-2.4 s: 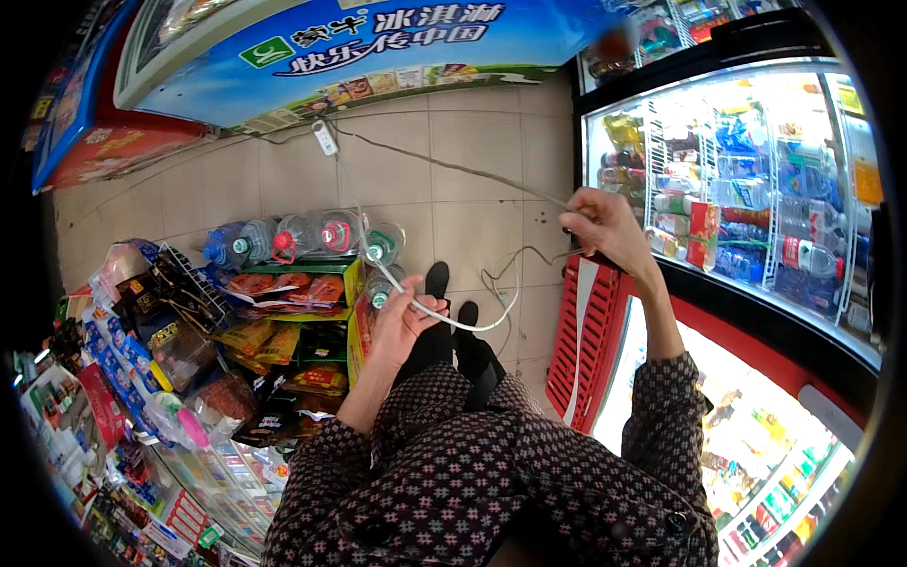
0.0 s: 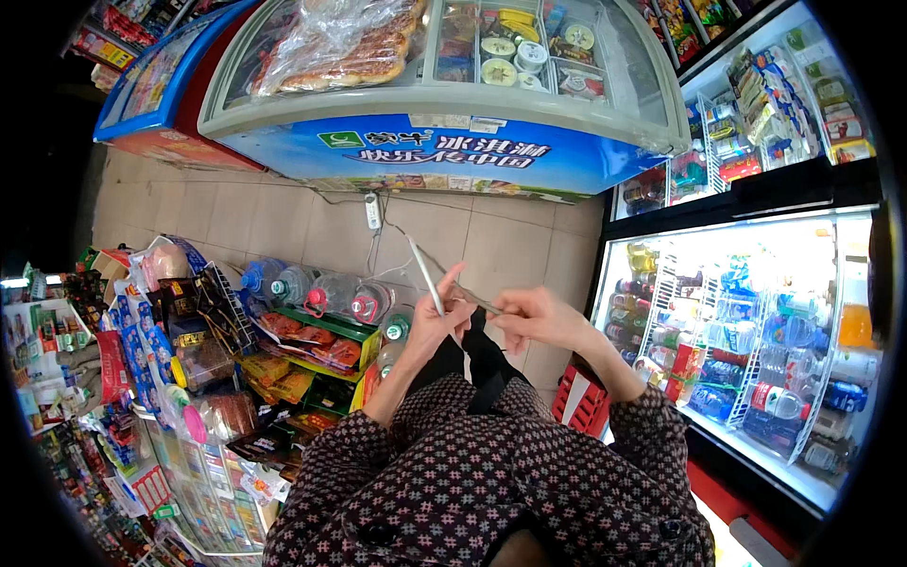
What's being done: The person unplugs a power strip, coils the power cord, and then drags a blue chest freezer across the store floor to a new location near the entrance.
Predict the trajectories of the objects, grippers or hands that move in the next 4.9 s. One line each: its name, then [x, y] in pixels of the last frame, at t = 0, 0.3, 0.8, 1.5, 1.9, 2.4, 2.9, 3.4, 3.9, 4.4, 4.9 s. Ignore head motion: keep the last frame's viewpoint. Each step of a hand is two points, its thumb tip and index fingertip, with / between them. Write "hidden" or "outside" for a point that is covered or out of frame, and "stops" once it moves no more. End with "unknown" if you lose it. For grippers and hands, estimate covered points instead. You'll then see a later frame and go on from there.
white power cord: [427, 276] [381, 234] [250, 189] [422, 144] [405, 135] [427, 111] [436, 157] [354, 176] [339, 167] [372, 145] [398, 130]
long grey power cord: [482, 302] [459, 265] [298, 175] outside [447, 33] [453, 54] [447, 51] outside outside outside [480, 8]
left hand: [454, 302]/[446, 266] [422, 255]/[423, 245] [282, 182]/[281, 187] [462, 175]/[474, 164] [443, 148]/[454, 162] [452, 143]/[460, 149] [455, 181]/[452, 179] [357, 189]/[367, 180] [346, 172]/[356, 174] [384, 144]/[388, 145] [428, 127]/[422, 129]
right hand: [507, 318]/[506, 323] [492, 292]/[492, 296] [552, 272]/[550, 290] outside [437, 56]/[431, 46] [445, 86]/[438, 97] [436, 45]/[425, 49] outside outside outside outside

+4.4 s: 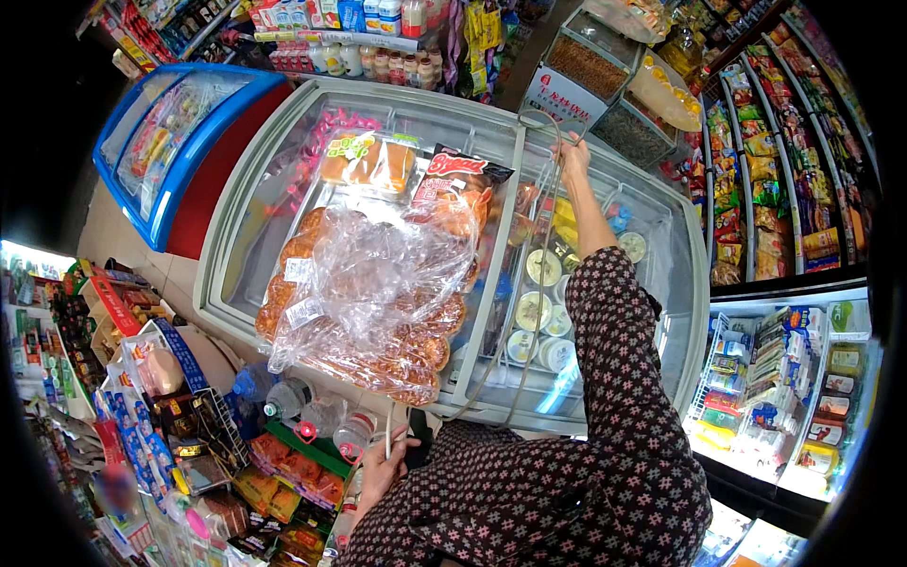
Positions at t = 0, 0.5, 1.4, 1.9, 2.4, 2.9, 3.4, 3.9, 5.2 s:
white power cord: [388, 430] [415, 413] [428, 408] [423, 416] [423, 417] [420, 420] [394, 422] [310, 464] [272, 421]
long grey power cord: [547, 184] [542, 231] [584, 268] [532, 209] [546, 201] [529, 210] [511, 320] stops
left hand: [401, 442]/[403, 427] [445, 424]/[438, 413] [458, 421]/[460, 412] [454, 424]/[457, 418] [453, 425]/[456, 421] [449, 428]/[454, 423] [412, 421]/[426, 422] [320, 462]/[342, 464] [316, 399]/[315, 390]
right hand: [563, 143]/[571, 133] [563, 230]/[589, 219] [604, 175]/[593, 180] [552, 181]/[552, 181] [555, 132]/[553, 133] [538, 155]/[552, 145] [550, 173]/[562, 154] [352, 484]/[335, 456] [226, 471]/[230, 469]

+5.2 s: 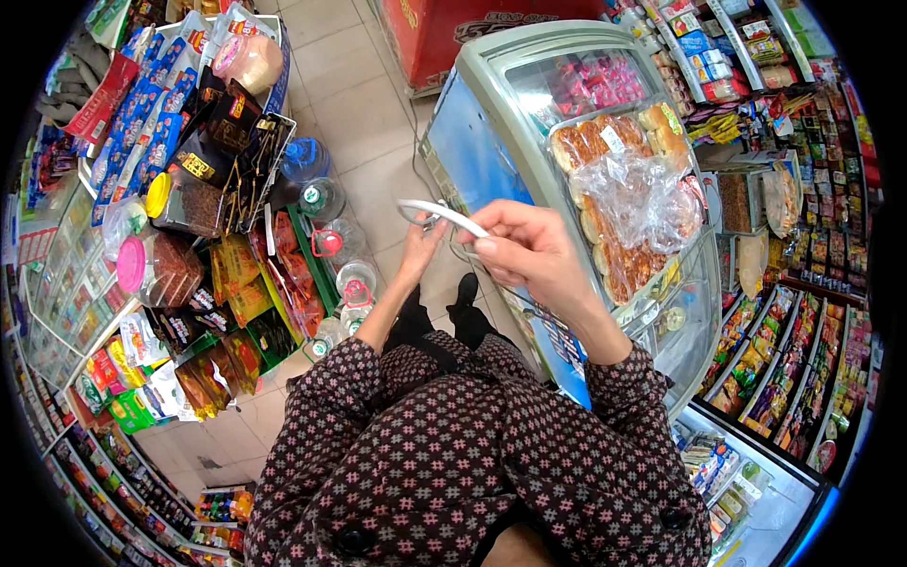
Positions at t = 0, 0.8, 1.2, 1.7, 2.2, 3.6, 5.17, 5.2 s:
white and pale blue power strip: [432, 217] [423, 201] [406, 179] [389, 158] [392, 121] [322, 40] outside outside
white power cord: [442, 214] [342, 40] outside outside outside outside outside outside
left hand: [446, 226]/[441, 217] [352, 170]/[365, 177] [354, 43]/[372, 56] [350, 119]/[352, 108] [383, 60]/[384, 53] outside outside outside
right hand: [482, 239]/[467, 239] [495, 174]/[475, 174] [403, 133]/[393, 139] outside outside unknown

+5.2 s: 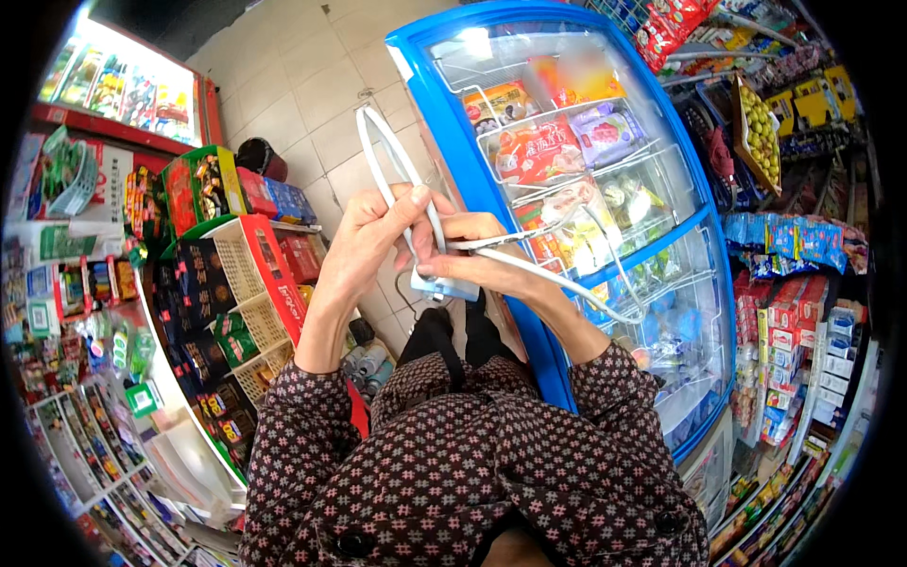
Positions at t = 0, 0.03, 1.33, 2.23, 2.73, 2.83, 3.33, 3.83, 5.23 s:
white and pale blue power strip: [444, 286] [445, 275] [429, 156] [401, 203] [399, 213] [400, 215] [403, 219] [406, 222] [443, 237]
white power cord: [439, 234] [441, 223] [472, 64] [417, 86] [431, 90] [430, 94] [431, 114] [437, 116] [494, 142]
left hand: [425, 186]/[447, 214] [427, 177]/[449, 205] [423, 175]/[420, 150] [401, 181]/[420, 169] [397, 195]/[422, 179] [396, 201]/[423, 181] [398, 216]/[425, 188] [403, 211]/[430, 191] [432, 210]/[449, 195]
right hand: [423, 269]/[429, 259] [425, 260]/[430, 250] [478, 91]/[472, 95] [418, 139]/[421, 136] [420, 155]/[424, 152] [418, 162]/[421, 159] [421, 186]/[421, 181] [423, 173]/[430, 171] [487, 182]/[490, 186]

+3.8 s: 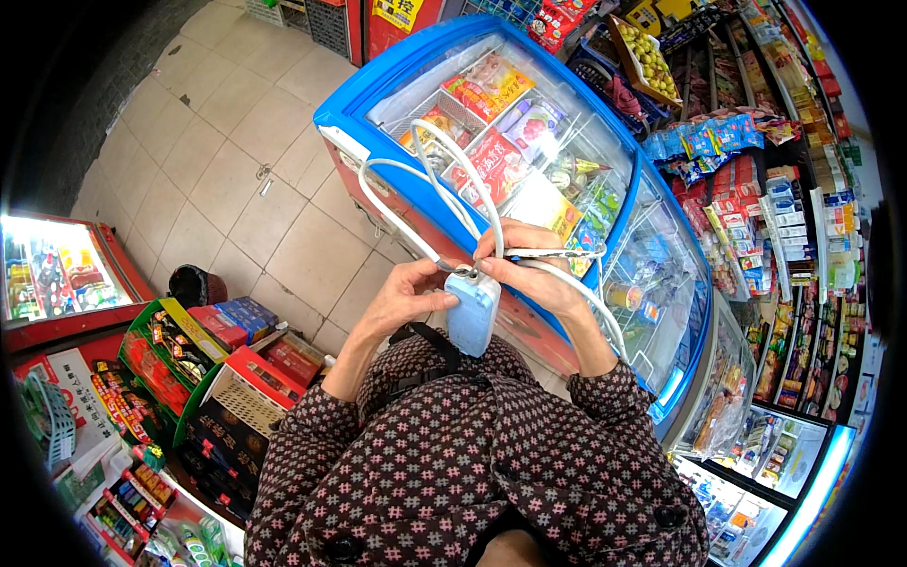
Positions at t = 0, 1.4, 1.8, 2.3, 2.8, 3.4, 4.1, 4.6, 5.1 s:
white and pale blue power strip: [472, 312] [496, 306] [505, 311] [518, 327] [507, 308] [487, 329] [492, 339] [504, 347] [511, 349]
white power cord: [471, 201] [513, 205] [498, 229] [515, 246] [520, 234] [486, 258] [502, 271] [513, 283] [519, 285]
left hand: [456, 300]/[464, 268] [480, 288]/[480, 264] [474, 287]/[481, 257] [503, 307]/[515, 279] [518, 319]/[497, 271] [462, 306]/[448, 271] [473, 350]/[472, 338] [498, 376]/[494, 364] [486, 376]/[485, 369]
right hand: [482, 265]/[483, 259] [525, 247]/[521, 246] [516, 294]/[491, 276] [537, 331]/[488, 276] [523, 323]/[502, 279] [499, 345]/[484, 309] [503, 360]/[503, 325] [509, 349]/[511, 326] [518, 356]/[512, 328]

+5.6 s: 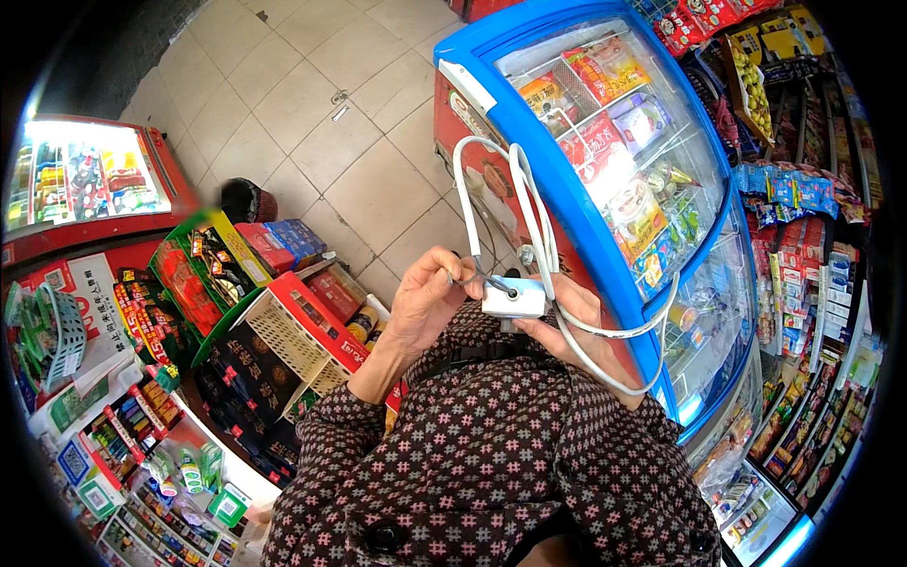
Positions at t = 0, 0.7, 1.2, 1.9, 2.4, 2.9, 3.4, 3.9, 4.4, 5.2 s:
white and pale blue power strip: [513, 299] [514, 296] [520, 307] [513, 313] [520, 315] [526, 317] stops
white power cord: [537, 231] [537, 232] [542, 232] [530, 245] [533, 251] [531, 248] [534, 251] [543, 254] [540, 256] [545, 263]
left hand: [444, 274]/[451, 276] [453, 274]/[462, 268] [478, 321]/[484, 324] [496, 321]/[494, 308] [505, 315]/[497, 312] [511, 319]/[499, 318] [506, 314]/[512, 308] [513, 332]/[522, 300] [510, 330]/[497, 306] [508, 324]/[512, 320]
right hand: [521, 324]/[532, 286] [523, 323]/[528, 283] [531, 314]/[528, 285] [533, 318]/[530, 289] [530, 320]/[531, 292] [527, 320]/[522, 294] [530, 325]/[526, 301] [528, 330]/[530, 304] [530, 332]/[534, 303] [534, 339]/[536, 297]

